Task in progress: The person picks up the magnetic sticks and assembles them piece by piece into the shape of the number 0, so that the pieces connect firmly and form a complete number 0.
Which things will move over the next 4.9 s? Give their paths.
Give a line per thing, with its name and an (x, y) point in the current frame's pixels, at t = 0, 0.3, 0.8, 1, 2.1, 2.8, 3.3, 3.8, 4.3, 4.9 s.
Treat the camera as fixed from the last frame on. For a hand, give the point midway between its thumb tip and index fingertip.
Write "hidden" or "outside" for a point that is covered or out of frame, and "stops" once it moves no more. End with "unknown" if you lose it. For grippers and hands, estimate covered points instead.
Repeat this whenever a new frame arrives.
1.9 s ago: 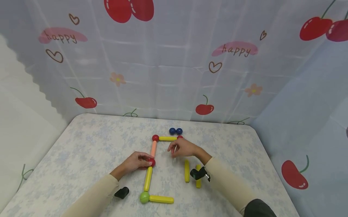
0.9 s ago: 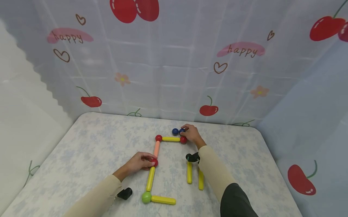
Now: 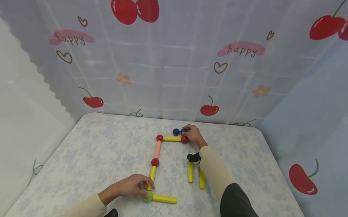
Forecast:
dark blue magnetic ball: (184, 131) (184, 132) (185, 132) (187, 132) (184, 190) (182, 200) stops
right hand: (184, 131) (184, 131) (185, 131) (187, 131) (186, 190) (183, 200) (182, 198) (188, 172) (190, 164) (189, 166)

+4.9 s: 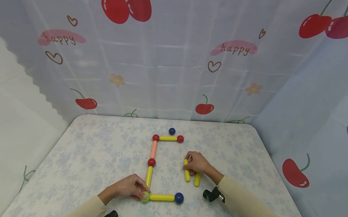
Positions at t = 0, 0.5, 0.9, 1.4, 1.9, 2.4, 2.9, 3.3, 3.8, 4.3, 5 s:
yellow magnetic stick: (186, 171) (184, 171) (181, 174) (178, 178) (178, 179) stops
left hand: (150, 195) (150, 195) (150, 195) (150, 195) (150, 195) (150, 195) (150, 195) (150, 195) (150, 195) (150, 195) (163, 189)
right hand: (185, 165) (182, 164) (179, 166) (177, 170) (177, 172) (177, 173) (178, 173) (179, 165) (178, 133) (172, 131) (171, 131)

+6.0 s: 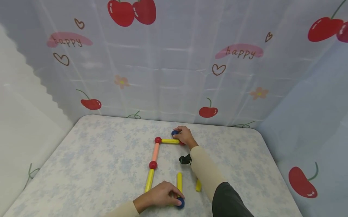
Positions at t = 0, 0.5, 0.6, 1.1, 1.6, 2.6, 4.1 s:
dark blue magnetic ball: (175, 134) (177, 131) (176, 132) (180, 150) (183, 164) (181, 168) (181, 168)
right hand: (175, 133) (176, 131) (176, 132) (180, 150) (181, 162) (180, 166) (200, 172)

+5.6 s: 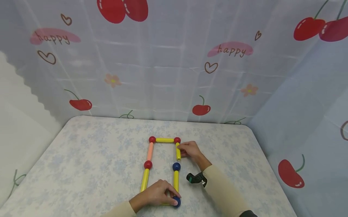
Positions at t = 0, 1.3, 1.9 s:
left hand: (181, 201) (181, 199) (147, 181)

